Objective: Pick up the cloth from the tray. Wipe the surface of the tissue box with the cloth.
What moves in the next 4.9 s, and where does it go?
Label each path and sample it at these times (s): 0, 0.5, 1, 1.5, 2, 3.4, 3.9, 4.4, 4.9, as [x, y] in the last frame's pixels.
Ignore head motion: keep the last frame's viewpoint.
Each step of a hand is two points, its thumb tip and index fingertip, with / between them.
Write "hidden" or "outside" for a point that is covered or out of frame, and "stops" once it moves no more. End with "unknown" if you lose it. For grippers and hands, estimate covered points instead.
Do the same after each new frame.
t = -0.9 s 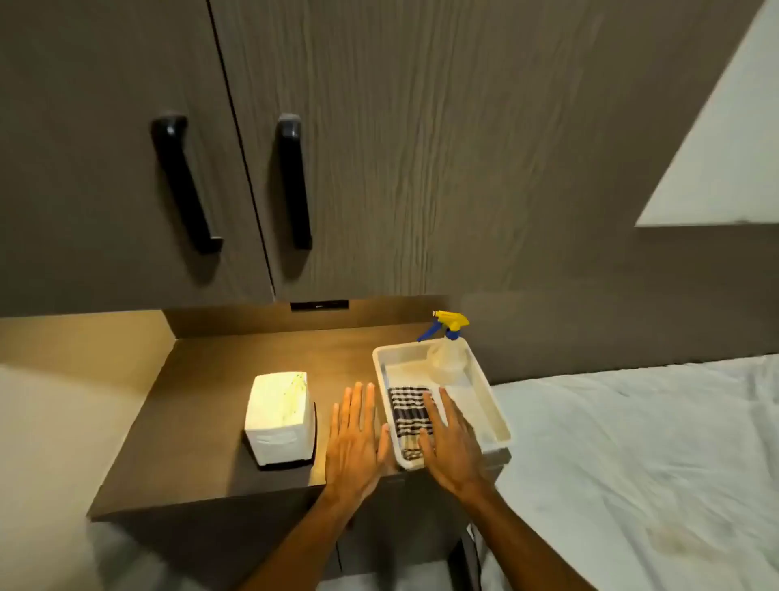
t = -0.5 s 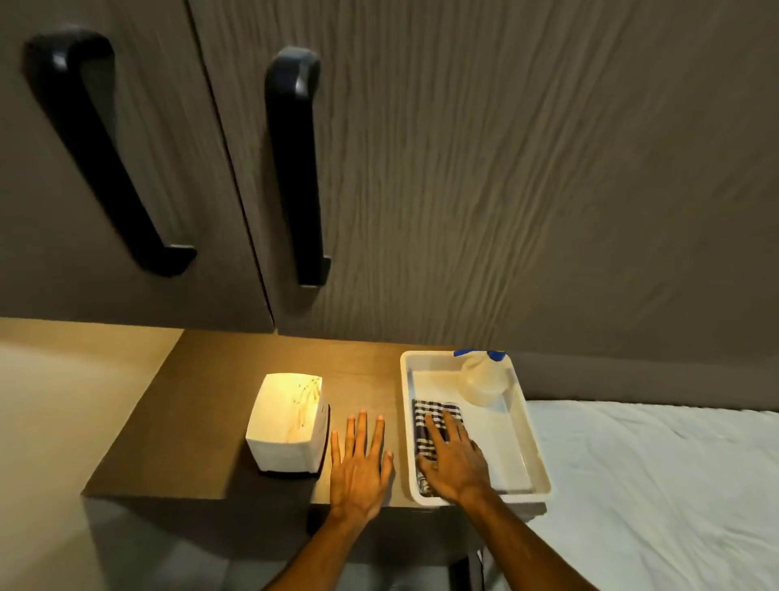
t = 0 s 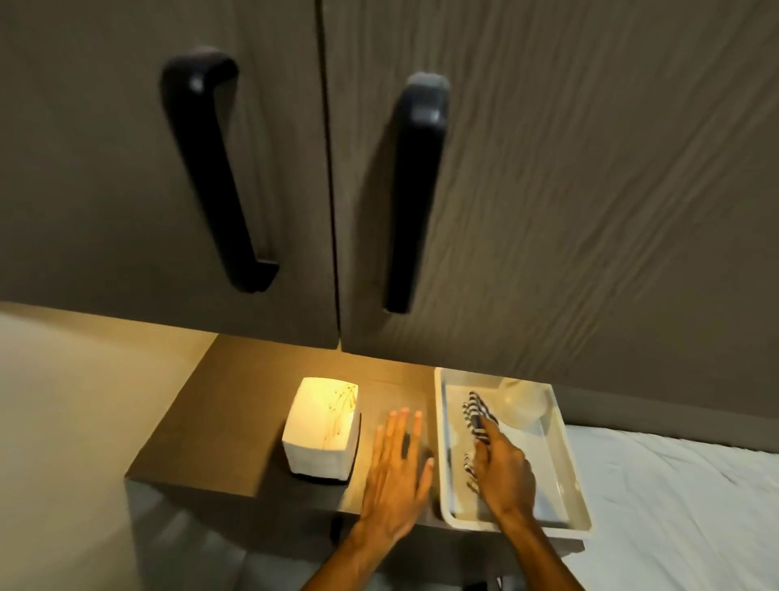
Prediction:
black and white checkered cloth: [476, 426] [340, 402] [333, 394] [350, 385] [355, 384] [335, 373] [336, 373] [341, 373] [350, 378]
left hand: [434, 457]/[418, 414] [311, 402]/[303, 368] [318, 426]/[310, 380] [310, 415]/[307, 383] [313, 415]/[307, 385] [304, 407]/[306, 378] [305, 411]/[307, 385] [305, 408]/[306, 380] [305, 407]/[307, 378]
right hand: [471, 434]/[483, 427] [325, 427]/[338, 395] [308, 412]/[338, 379] [328, 403]/[355, 377] [330, 409]/[361, 387] [326, 382]/[337, 363] [328, 384]/[335, 367] [329, 389]/[346, 358] [340, 390]/[359, 369]

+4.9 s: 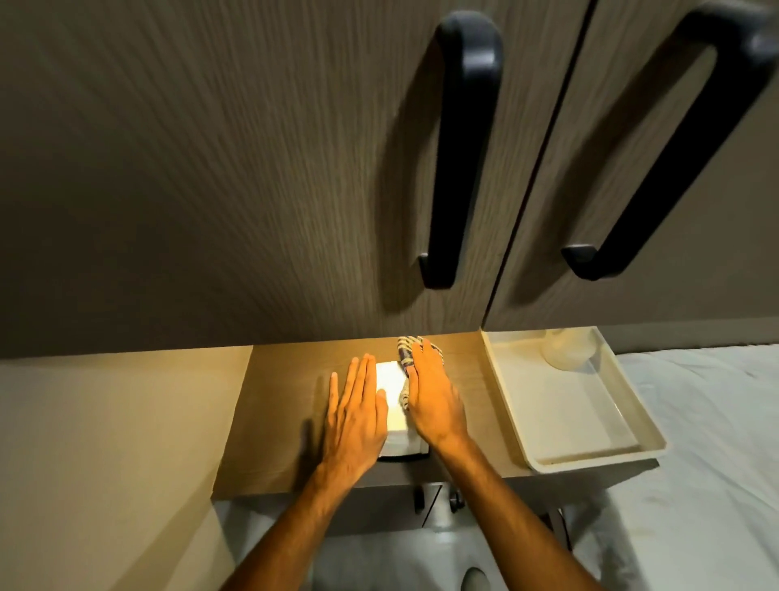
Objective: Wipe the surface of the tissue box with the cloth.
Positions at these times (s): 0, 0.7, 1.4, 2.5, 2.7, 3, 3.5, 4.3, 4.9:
black and white checkered cloth: [408, 358] [433, 420] [429, 397] [426, 392] [422, 374] [427, 389] [428, 402] [425, 379] [434, 411]
left hand: [380, 395]/[370, 367] [421, 370]/[408, 352] [428, 368]/[412, 346] [426, 369]/[407, 340] [421, 368]/[405, 340] [424, 369]/[406, 340] [425, 370]/[407, 342] [427, 369]/[407, 346] [415, 368]/[404, 340]
right hand: [409, 371]/[419, 347] [448, 414]/[443, 397] [435, 401]/[432, 384] [435, 393]/[432, 377] [438, 372]/[423, 364] [435, 394]/[427, 380] [434, 406]/[429, 392] [439, 382]/[426, 376] [442, 414]/[431, 407]

